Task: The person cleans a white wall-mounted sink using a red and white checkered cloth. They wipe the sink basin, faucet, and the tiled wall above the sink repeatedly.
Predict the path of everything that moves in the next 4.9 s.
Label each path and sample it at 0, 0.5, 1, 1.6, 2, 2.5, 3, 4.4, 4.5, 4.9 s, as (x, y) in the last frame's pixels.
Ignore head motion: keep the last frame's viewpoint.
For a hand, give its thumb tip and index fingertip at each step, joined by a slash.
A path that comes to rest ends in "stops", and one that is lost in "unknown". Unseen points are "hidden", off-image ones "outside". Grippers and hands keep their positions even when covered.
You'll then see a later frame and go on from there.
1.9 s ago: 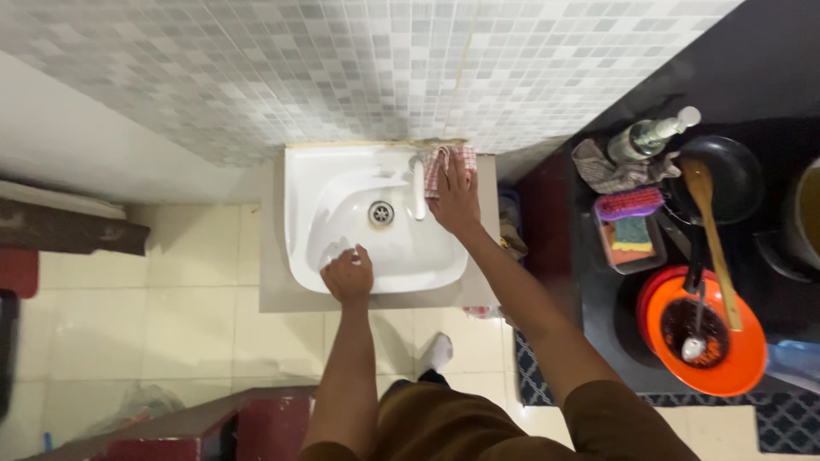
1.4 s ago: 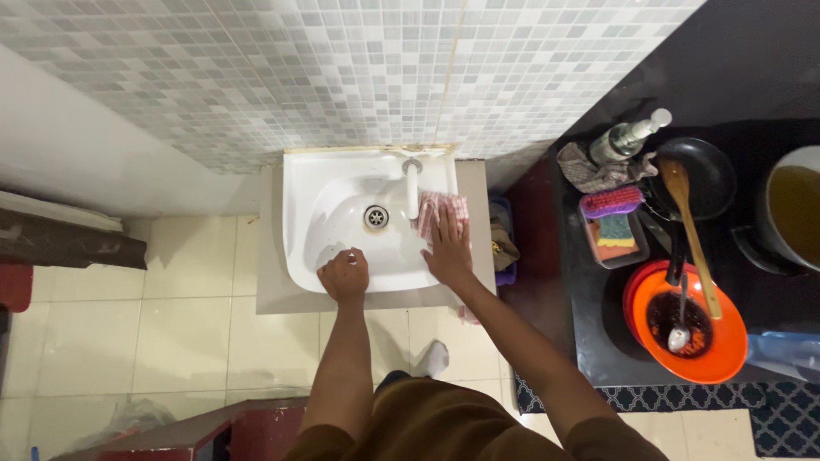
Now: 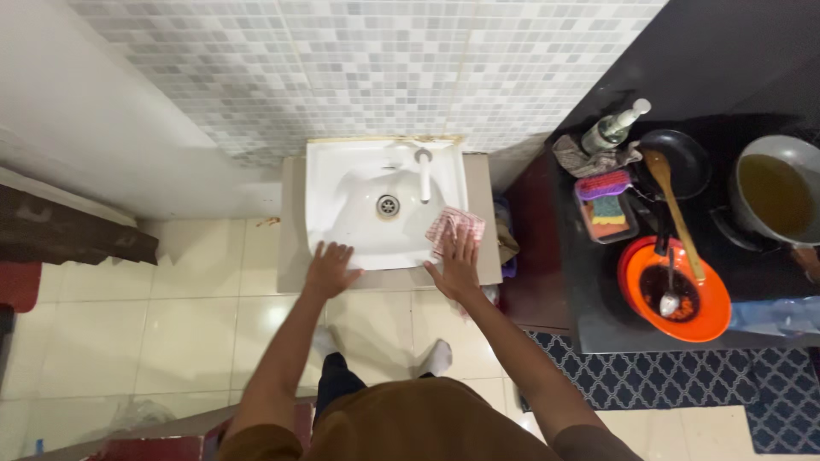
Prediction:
red and white checkered cloth: (456, 233) (337, 268) (413, 244) (432, 199) (391, 234) (416, 249) (387, 258) (336, 248) (334, 250) (319, 205)
left hand: (359, 270)/(350, 247) (325, 249)/(324, 248) (332, 249)/(327, 248) (346, 232)/(326, 201) (338, 223)/(330, 216) (341, 230)/(328, 217) (340, 232)/(325, 212) (347, 267)/(349, 241) (348, 271)/(347, 246) (338, 245)/(332, 211)
right hand: (426, 263)/(450, 231) (305, 278)/(327, 254) (392, 260)/(414, 233) (406, 224)/(418, 195) (354, 243)/(378, 232) (391, 254)/(405, 242) (362, 260)/(373, 244) (372, 213)/(367, 214) (381, 213)/(381, 215) (375, 243)/(395, 235)

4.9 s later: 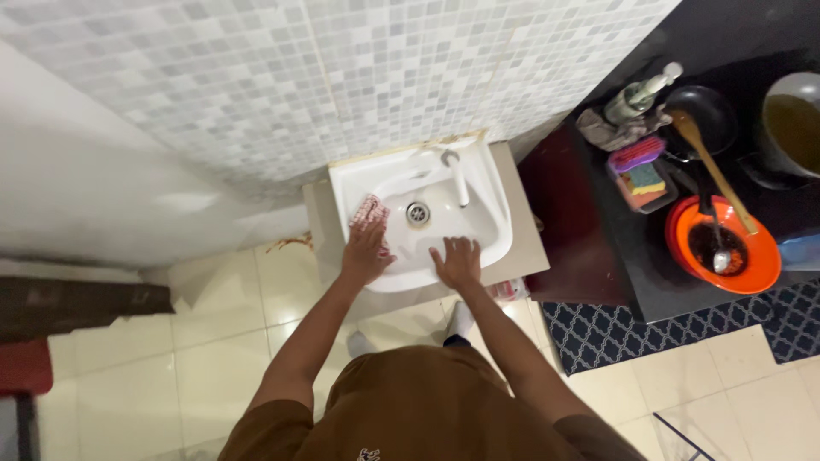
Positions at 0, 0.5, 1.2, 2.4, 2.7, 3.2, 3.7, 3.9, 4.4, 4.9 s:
red and white checkered cloth: (370, 223) (391, 199) (358, 223) (352, 190) (352, 190) (357, 195) (413, 274) (462, 252) (472, 251) (499, 201)
left hand: (394, 260)/(382, 226) (398, 238)/(393, 202) (380, 249)/(366, 221) (383, 264)/(357, 245) (385, 285)/(363, 259) (391, 273)/(379, 253) (363, 239)/(353, 226) (407, 263)/(401, 249) (411, 263)/(408, 260) (421, 240)/(408, 249)
right hand: (432, 251)/(447, 238) (434, 251)/(450, 247) (435, 256)/(449, 246) (437, 252)/(449, 237) (392, 219)/(409, 201) (344, 217)/(356, 181) (411, 292)/(415, 256) (436, 261)/(447, 237) (455, 264)/(458, 243) (486, 223)/(492, 193)

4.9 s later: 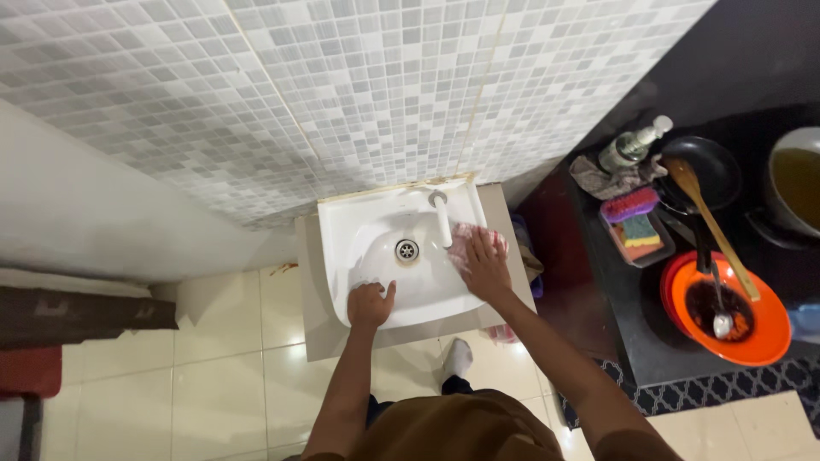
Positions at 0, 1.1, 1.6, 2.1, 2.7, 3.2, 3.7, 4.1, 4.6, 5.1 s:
red and white checkered cloth: (477, 247) (457, 210) (453, 227) (432, 289) (425, 300) (466, 305) (410, 319) (486, 274) (476, 203) (484, 254)
left hand: (394, 284)/(382, 292) (390, 276)/(379, 284) (392, 275)/(380, 283) (394, 275)/(381, 271) (393, 278)/(383, 275) (389, 329)/(384, 313) (379, 337)/(381, 313) (390, 273)/(397, 245) (385, 248)/(398, 217) (383, 249)/(398, 219)
right hand: (463, 269)/(470, 239) (439, 238)/(448, 201) (444, 261)/(438, 231) (414, 300)/(405, 291) (401, 317)/(408, 296) (446, 313)/(464, 294) (388, 330)/(419, 313) (457, 280)/(487, 263) (451, 218)/(463, 192) (463, 271)/(478, 241)

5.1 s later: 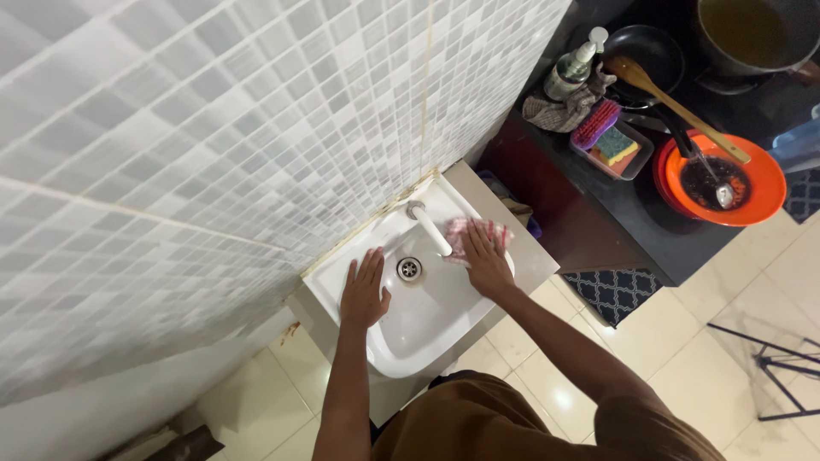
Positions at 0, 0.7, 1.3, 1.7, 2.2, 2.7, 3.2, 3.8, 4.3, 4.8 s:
red and white checkered cloth: (477, 241) (481, 286) (373, 363) (340, 402) (313, 346) (375, 414) (377, 377) (446, 348) (427, 361) (486, 309)
left hand: (383, 290)/(380, 255) (386, 320)/(375, 274) (329, 359)/(332, 335) (303, 356)/(302, 324) (279, 351)/(300, 326) (312, 357)/(312, 323) (354, 360)/(360, 334) (385, 324)/(375, 290) (398, 308)/(377, 275) (405, 308)/(387, 275)
right hand: (467, 266)/(464, 232) (468, 301)/(472, 273) (352, 380)/(364, 352) (324, 418)/(333, 389) (302, 363)/(309, 337) (362, 422)/(374, 397) (370, 387)/(378, 365) (428, 358)/(455, 339) (403, 372)/(432, 348) (454, 306)/(485, 284)

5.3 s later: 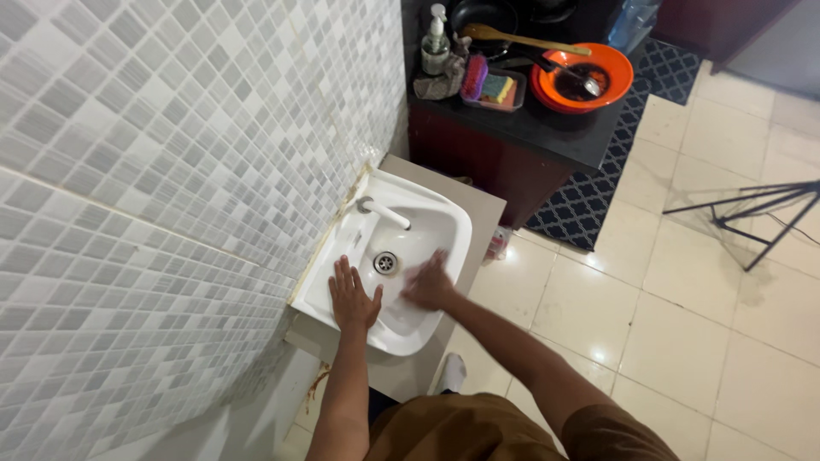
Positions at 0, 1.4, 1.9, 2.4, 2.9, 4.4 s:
red and white checkered cloth: (424, 280) (442, 262) (406, 311) (449, 212) (381, 175) (391, 144)
left hand: (380, 285)/(351, 265) (369, 287)/(353, 269) (369, 284)/(349, 264) (381, 276)/(348, 250) (392, 253)/(356, 268) (441, 189)/(409, 202)
right hand: (402, 294)/(415, 272) (426, 287)/(425, 276) (395, 331)/(377, 323) (433, 232)/(434, 199) (384, 197)/(366, 172) (399, 153)/(387, 132)

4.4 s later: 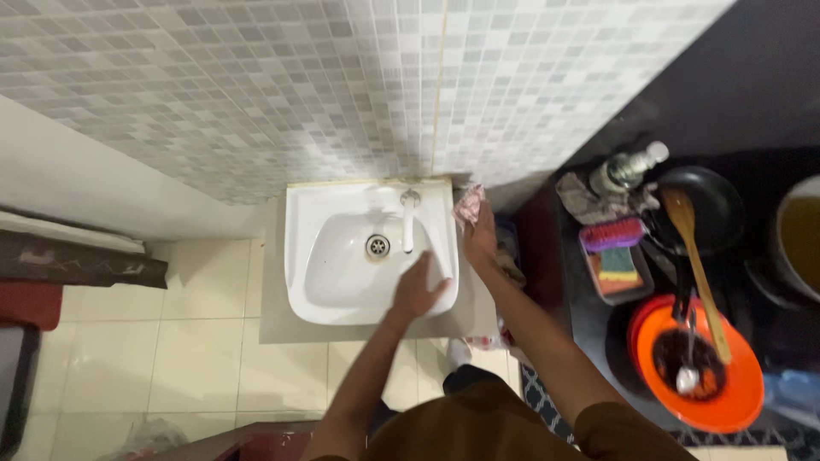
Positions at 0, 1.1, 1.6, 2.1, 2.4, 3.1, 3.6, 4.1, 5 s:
red and white checkered cloth: (470, 206) (455, 186) (404, 31) (423, 95) outside (382, 4) (373, 130) (324, 99) (260, 151)
left hand: (446, 279)/(422, 253) (299, 190)/(277, 165) (265, 88)/(215, 57) (269, 88)/(218, 57) (265, 85)/(213, 55) (269, 87)/(227, 52) (243, 101)/(218, 71) (246, 104)/(225, 76) (163, 112)/(133, 84)
right hand: (466, 219)/(481, 196) (450, 195)/(458, 178) (358, 49)/(424, 24) (396, 98)/(446, 78) outside (348, 24)/outside (336, 139)/(386, 119) (295, 108)/(319, 80) (234, 164)/(251, 136)

